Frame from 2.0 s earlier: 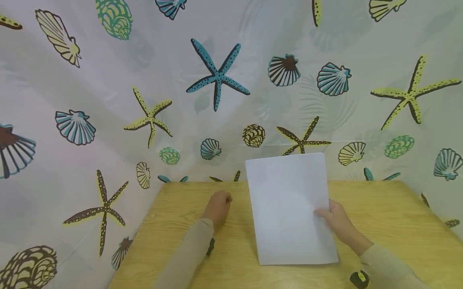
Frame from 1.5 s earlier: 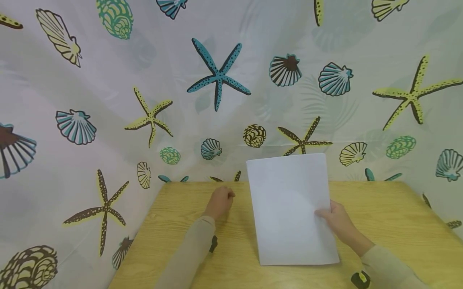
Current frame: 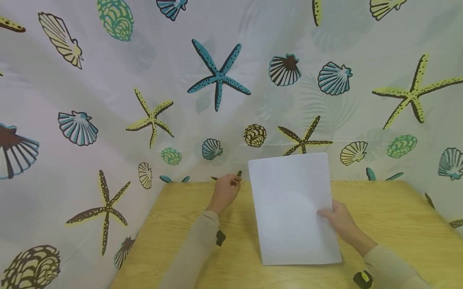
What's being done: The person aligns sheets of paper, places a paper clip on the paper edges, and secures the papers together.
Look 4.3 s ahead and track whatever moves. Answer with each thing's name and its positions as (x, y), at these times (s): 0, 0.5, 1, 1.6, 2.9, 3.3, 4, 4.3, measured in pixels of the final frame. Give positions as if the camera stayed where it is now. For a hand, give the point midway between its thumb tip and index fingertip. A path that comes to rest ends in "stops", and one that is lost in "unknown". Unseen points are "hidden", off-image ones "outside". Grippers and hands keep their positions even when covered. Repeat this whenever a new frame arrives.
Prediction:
small pink paper clip: (239, 181) (243, 174) (246, 167) (247, 162) (250, 161) stops
left hand: (242, 180) (246, 173) (247, 166) (247, 161) (252, 161) stops

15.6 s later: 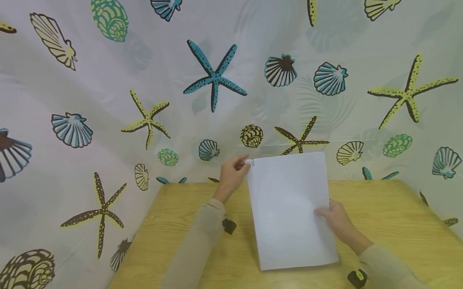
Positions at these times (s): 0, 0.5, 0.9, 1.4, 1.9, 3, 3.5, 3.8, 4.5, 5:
stack of white paper sheets: (292, 210) (290, 209) (290, 208) (290, 207) (288, 208) (286, 209) (285, 209) (285, 212) (285, 216) (285, 219)
left hand: (250, 160) (253, 172) (256, 182) (258, 194) (260, 204) (259, 211) (260, 211) (259, 212) (258, 213) (257, 217)
right hand: (313, 201) (312, 201) (311, 200) (310, 200) (310, 200) (308, 201) (309, 203) (309, 205) (308, 208) (307, 210)

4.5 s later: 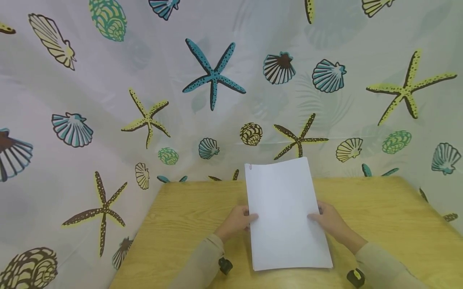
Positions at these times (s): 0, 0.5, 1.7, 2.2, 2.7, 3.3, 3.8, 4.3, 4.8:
stack of white paper sheets: (284, 214) (284, 216) (282, 222) (282, 224) (283, 226) (283, 229) stops
small pink paper clip: (250, 166) (251, 169) (251, 178) (251, 181) (253, 183) (253, 187) (253, 191) stops
left hand: (258, 211) (257, 214) (255, 221) (255, 223) (257, 224) (256, 227) stops
right hand: (308, 205) (307, 207) (302, 212) (301, 215) (301, 216) (301, 218) stops

